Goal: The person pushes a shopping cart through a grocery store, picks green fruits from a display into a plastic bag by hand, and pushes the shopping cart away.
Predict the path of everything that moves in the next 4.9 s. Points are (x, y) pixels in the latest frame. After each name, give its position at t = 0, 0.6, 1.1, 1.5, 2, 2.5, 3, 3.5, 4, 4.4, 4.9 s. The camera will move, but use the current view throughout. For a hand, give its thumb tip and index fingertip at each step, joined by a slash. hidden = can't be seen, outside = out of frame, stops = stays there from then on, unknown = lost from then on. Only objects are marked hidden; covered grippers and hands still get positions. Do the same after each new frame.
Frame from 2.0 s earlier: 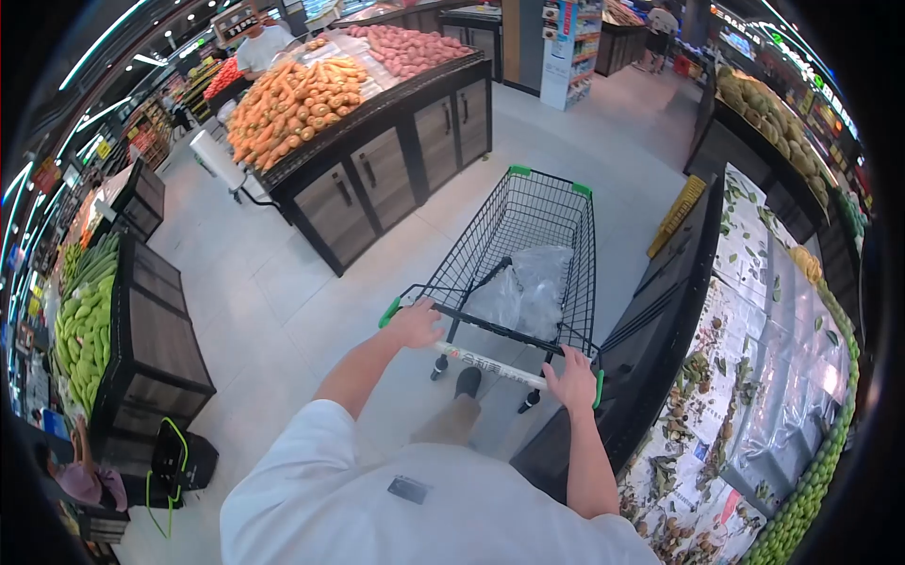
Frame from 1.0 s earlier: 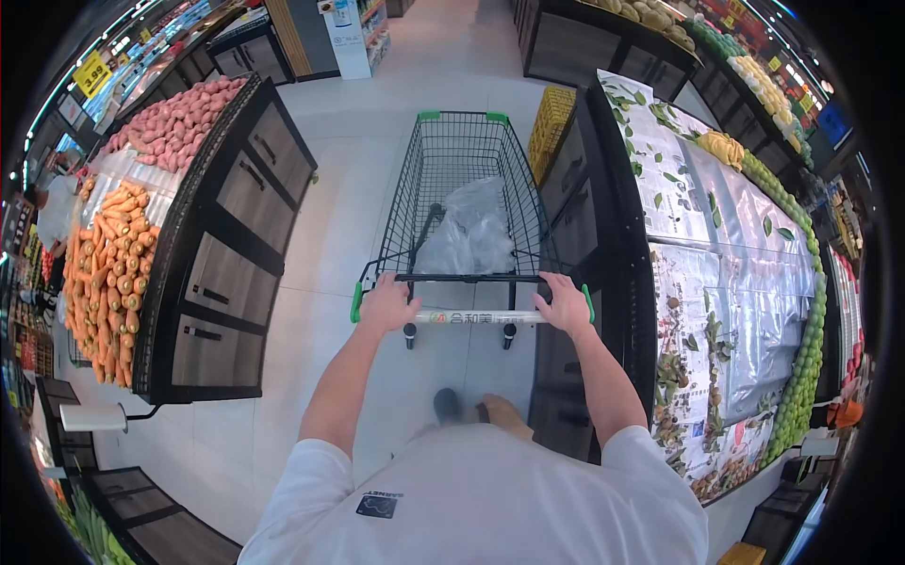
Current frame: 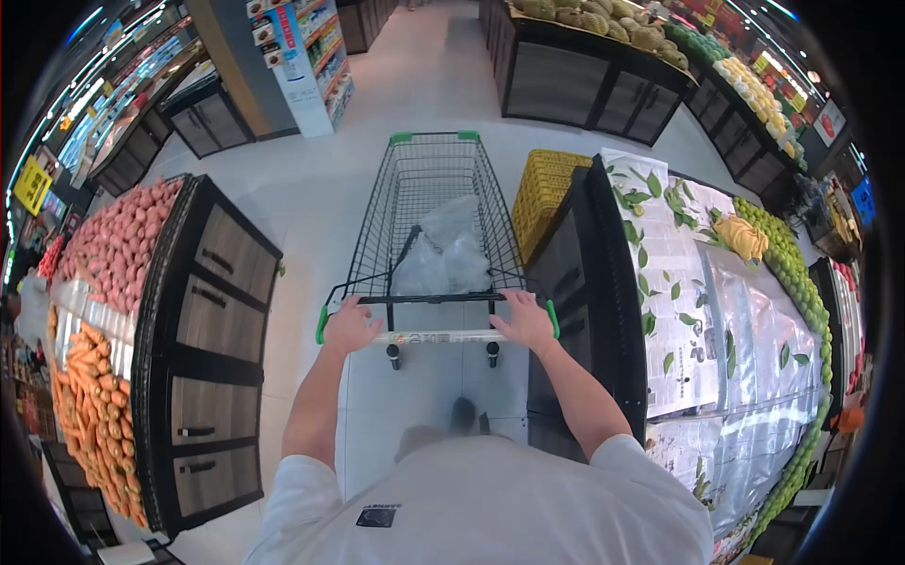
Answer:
left hand: (379, 323)/(368, 318) (369, 214)/(362, 213) (377, 159)/(375, 150) (386, 132)/(385, 125) (398, 102)/(397, 97) (423, 77)/(424, 71) (449, 63)/(452, 59) (477, 56)/(481, 54) (509, 56)/(513, 54) (537, 61)/(540, 59) (572, 65)/(576, 63)
right hand: (494, 319)/(506, 292) (466, 217)/(482, 200) (457, 165)/(475, 155) (461, 143)/(477, 136) (462, 118)/(478, 112) (473, 97)/(490, 95) (485, 80)/(503, 82) (506, 74)/(521, 75) (537, 76)/(551, 79) (566, 80)/(579, 85) (599, 91)/(611, 94)

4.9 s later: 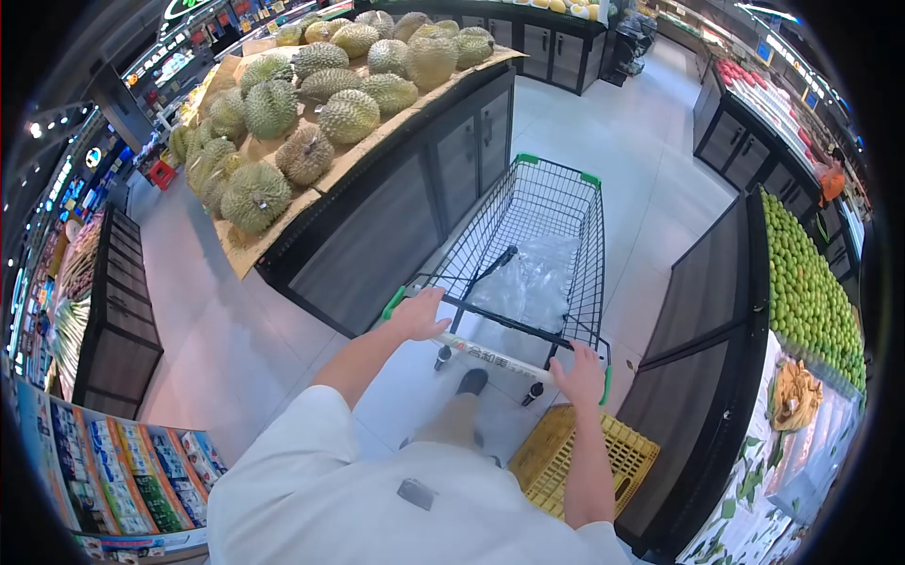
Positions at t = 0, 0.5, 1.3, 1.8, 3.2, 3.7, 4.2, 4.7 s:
left hand: (446, 321)/(439, 293) (503, 254)/(500, 230) (587, 211)/(580, 193) (623, 197)/(617, 180) (666, 154)/(664, 144) (674, 145)/(674, 137) (674, 133)/(671, 129) (681, 124)/(678, 126)
right hand: (555, 363)/(574, 342) (597, 299)/(613, 284) (663, 249)/(672, 243) (691, 232)/(697, 230) (716, 192)/(722, 196) (721, 181)/(727, 185) (717, 170)/(724, 173) (713, 156)/(717, 165)

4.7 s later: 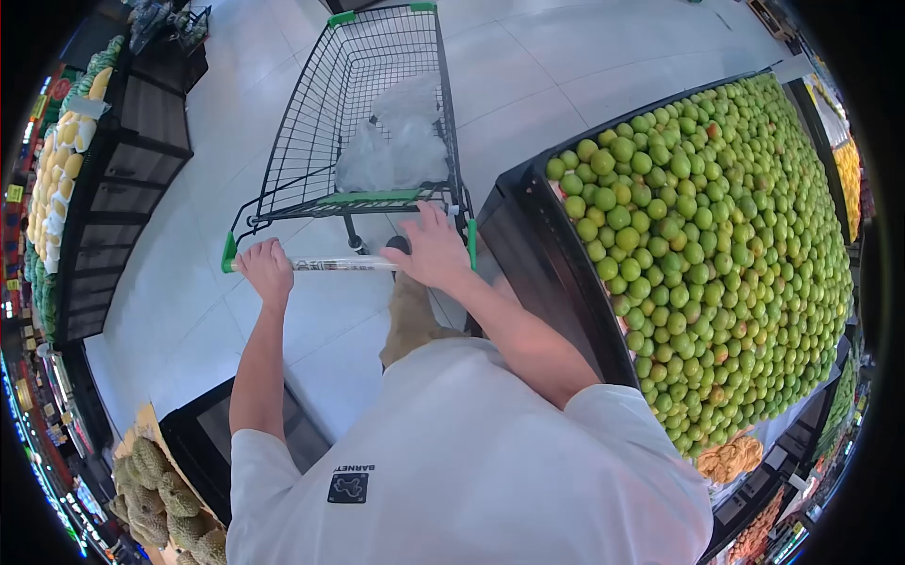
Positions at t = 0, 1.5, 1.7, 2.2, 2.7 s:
left hand: (273, 245)/(275, 241) (377, 24)/(368, 33) (403, 8)/(393, 16) outside outside
right hand: (387, 254)/(410, 225) (456, 61)/(481, 67) (480, 46)/(501, 53) (536, 29)/(554, 40) (571, 22)/(585, 30)

